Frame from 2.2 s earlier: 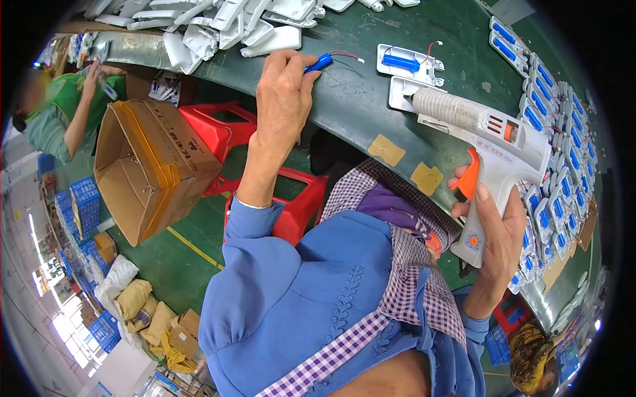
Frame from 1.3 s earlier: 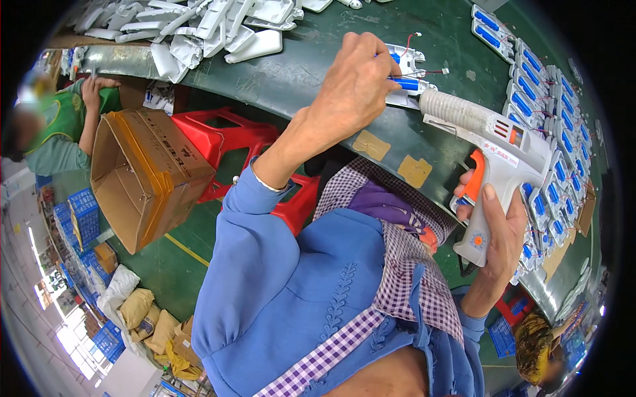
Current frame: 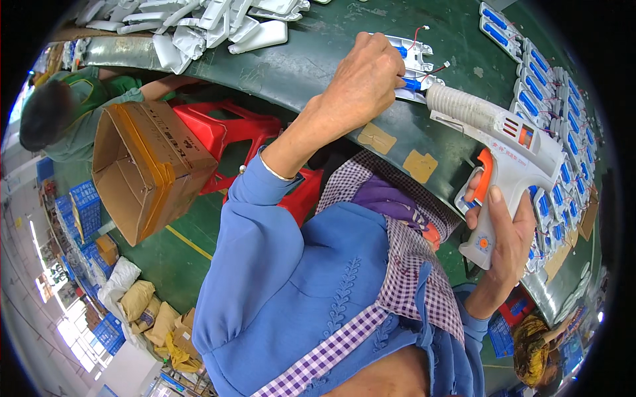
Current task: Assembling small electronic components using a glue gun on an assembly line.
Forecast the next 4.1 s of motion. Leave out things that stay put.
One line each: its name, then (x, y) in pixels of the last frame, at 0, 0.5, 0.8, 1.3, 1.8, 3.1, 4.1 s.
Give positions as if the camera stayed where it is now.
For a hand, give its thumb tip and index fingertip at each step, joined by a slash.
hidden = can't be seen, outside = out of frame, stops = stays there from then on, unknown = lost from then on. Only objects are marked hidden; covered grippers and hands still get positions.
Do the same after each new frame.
white hot glue gun with orange trigger: (512, 154) (529, 158) (534, 161) (557, 186) (573, 214) (558, 181) (549, 159)
blue battery with wires: (407, 84) (407, 86) (395, 84) (398, 83) (458, 75) (485, 70) (485, 70)
white plastic casing: (412, 90) (412, 90) (412, 90) (416, 86) (473, 82) (490, 72) (490, 72)
white casing with blue battery: (409, 54) (409, 54) (409, 54) (405, 53) (469, 55) (492, 51) (492, 51)
left hand: (397, 77)/(397, 70) (399, 81)/(397, 67) outside (385, 64)/(380, 59) (438, 54)/(446, 52) (173, 20)/(133, 29) (192, 18)/(171, 21)
right hand: (498, 186)/(490, 164) (519, 195)/(508, 157) (525, 203)/(513, 162) (543, 224)/(537, 183) (558, 248)/(556, 205) (553, 220)/(547, 179) (545, 203)/(537, 169)

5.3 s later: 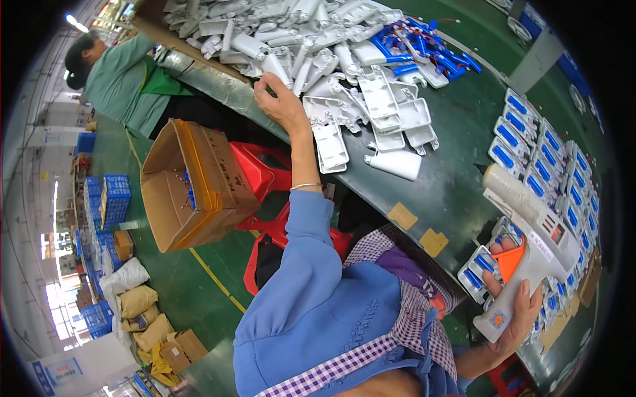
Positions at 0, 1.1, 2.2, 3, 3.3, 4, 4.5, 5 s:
white hot glue gun with orange trigger: (538, 243) (545, 258) (541, 256) (547, 260) (543, 257) (544, 257) (498, 208) (490, 199)
bunch of white plastic casings: (358, 114) (377, 116) stops
white plastic casing: (396, 164) (409, 159) (432, 162) (441, 191) (430, 191) stops
white plastic casing: hidden hidden (439, 118) (433, 161) (427, 164) stops
blue battery with wires: hidden hidden hidden hidden hidden (429, 41) (401, 109) (372, 168)
left hand: (270, 75)/(267, 76) (407, 176)/(405, 147) (429, 130)/(425, 126) (410, 196)/(427, 185) (439, 120)/(447, 108) (439, 1)/(433, 11) (401, 166)/(396, 153) (372, 173)/(372, 161)
right hand: (527, 275)/(526, 243) (535, 288)/(533, 255) (527, 289)/(531, 253) (533, 296)/(535, 262) (531, 291)/(532, 258) (527, 293)/(531, 258) (488, 243)/(484, 215) (477, 234)/(475, 213)

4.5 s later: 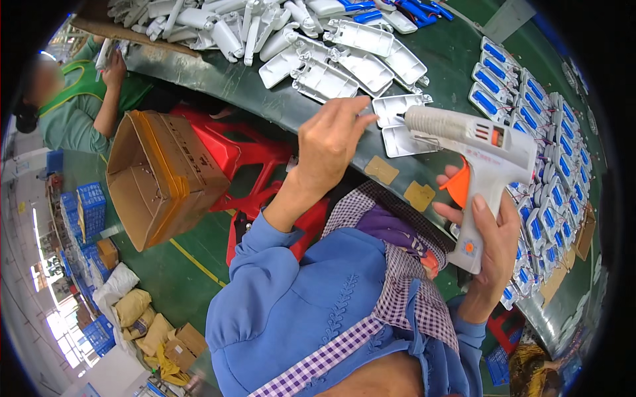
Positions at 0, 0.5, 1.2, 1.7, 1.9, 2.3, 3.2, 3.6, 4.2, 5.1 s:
white hot glue gun with orange trigger: (487, 154) (476, 145) (492, 149) (499, 156) (494, 147) (494, 148) (502, 166) (505, 167) (505, 170) (485, 183)
blue battery with wires: (363, 55) (340, 123) (392, 104) (400, 109) (401, 110) (401, 109) (396, 111) stops
blue battery with wires: hidden hidden hidden hidden hidden hidden (367, 6) outside outside (353, 132)
left hand: (371, 117)/(364, 104) (340, 130)/(339, 117) (388, 110)/(385, 101) (393, 113)/(390, 103) (394, 112)/(391, 102) (393, 110)/(391, 102) (356, 3)/(351, 1) outside outside (355, 139)/(340, 137)
right hand: (482, 192)/(471, 163) (467, 183)/(461, 162) (483, 184)/(476, 165) (489, 191)/(480, 170) (484, 181)/(476, 162) (482, 180)/(477, 166) (491, 203)/(484, 173) (494, 204)/(488, 171) (498, 212)/(490, 181) (478, 222)/(470, 196)

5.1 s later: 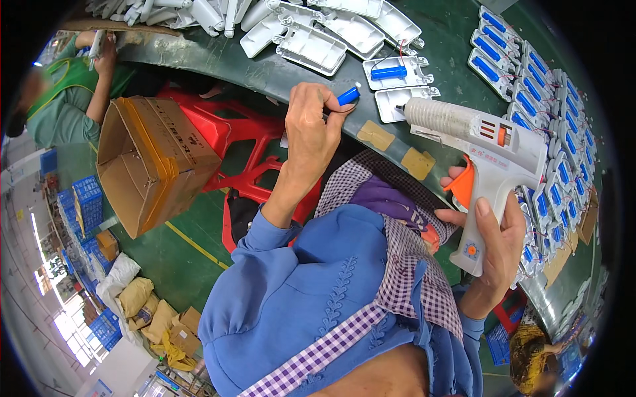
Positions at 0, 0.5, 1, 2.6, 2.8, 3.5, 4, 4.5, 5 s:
white hot glue gun with orange trigger: (492, 152) (496, 155) (506, 154) (508, 167) (508, 171) (509, 157) (509, 153) (512, 168) (519, 182)
white plastic casing: (400, 103) (400, 103) (400, 103) (400, 103) (400, 103) (400, 103) (400, 103) (400, 103) (417, 108)
white plastic casing: (395, 72) (395, 72) (395, 72) (395, 72) (395, 72) (395, 72) (395, 72) (395, 72) (414, 72)
blue battery with wires: (389, 72) (389, 72) (389, 72) (389, 72) (389, 72) (389, 72) (389, 72) (389, 72) (404, 72)
blue battery with wires: (346, 97) (345, 98) (366, 94) (406, 99) (407, 105) stops
left hand: (349, 105)/(331, 103) (343, 104)/(336, 88) (363, 106)/(353, 92) (397, 106)/(387, 97) (398, 108)/(390, 99) (398, 104)/(393, 96) (399, 104)/(394, 94) (400, 103)/(396, 93) (398, 93)/(394, 84)
right hand: (485, 194)/(475, 165) (485, 193)/(479, 170) (493, 189)/(486, 168) (498, 206)/(490, 180) (498, 209)/(489, 184) (500, 200)/(492, 173) (496, 192)/(489, 168) (494, 206)/(491, 183) (510, 219)/(499, 183)

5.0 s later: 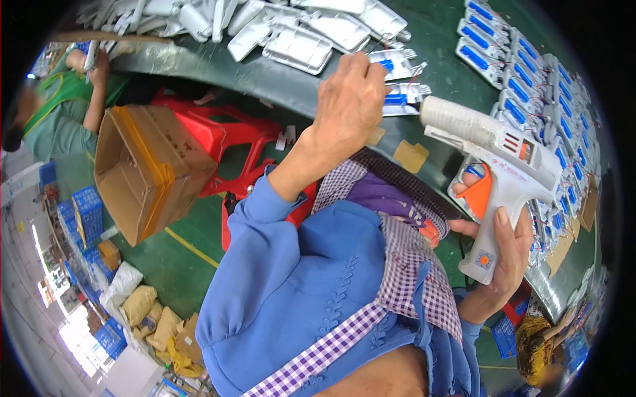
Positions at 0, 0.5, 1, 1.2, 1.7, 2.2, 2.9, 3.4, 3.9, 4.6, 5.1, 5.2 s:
white hot glue gun with orange trigger: (511, 166) (562, 190) (565, 195) (566, 197) (568, 201) (566, 199) (563, 196) stops
white plastic casing: (401, 100) (414, 104) (429, 74) (428, 83) (460, 116) (469, 113) (470, 106) (466, 105) (456, 100) stops
white plastic casing: (395, 65) (415, 72) (429, 46) (435, 53) (476, 90) (490, 88) (491, 84) stops
blue battery with wires: (385, 66) (399, 71) (416, 44) (423, 51) (468, 86) (481, 82) (486, 79) stops
blue battery with wires: (394, 99) (397, 103) (414, 71) (411, 78) (446, 108) (458, 105) (459, 99) (456, 98) (450, 95) stops
left hand: (383, 88)/(378, 80) (386, 91)/(382, 86) (390, 55)/(395, 53) (397, 63)/(399, 59) (431, 89)/(438, 86) (446, 91)/(453, 85) (441, 82)/(453, 78) (441, 80)/(451, 78) (464, 58)/(466, 51) (480, 65)/(471, 56) (486, 69)/(459, 70) (489, 70)/(459, 71)
right hand: (505, 204)/(491, 170) (552, 230)/(542, 184) unknown

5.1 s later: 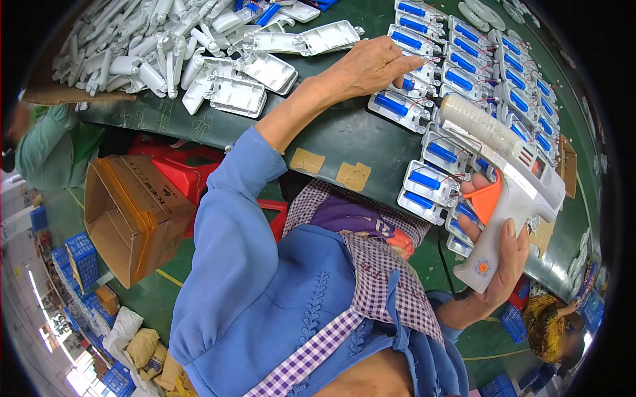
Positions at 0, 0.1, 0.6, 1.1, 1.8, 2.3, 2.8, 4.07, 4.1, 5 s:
white plastic casing: (331, 37) (331, 37) (331, 37) (331, 37) (331, 37) (331, 37) (331, 37) (355, 72) (354, 90) (339, 126)
white plastic casing: hidden hidden hidden hidden hidden hidden hidden (334, 40) (334, 40) (342, 62)
left hand: (421, 69)/(399, 77) (424, 69)/(399, 78) (409, 47)/(393, 56) (411, 71)/(393, 77) (404, 56)/(387, 59) (345, 32)/(342, 43) (385, 128)/(370, 104) (330, 82)/(331, 77) (325, 103)/(327, 98) (327, 80)/(322, 79)

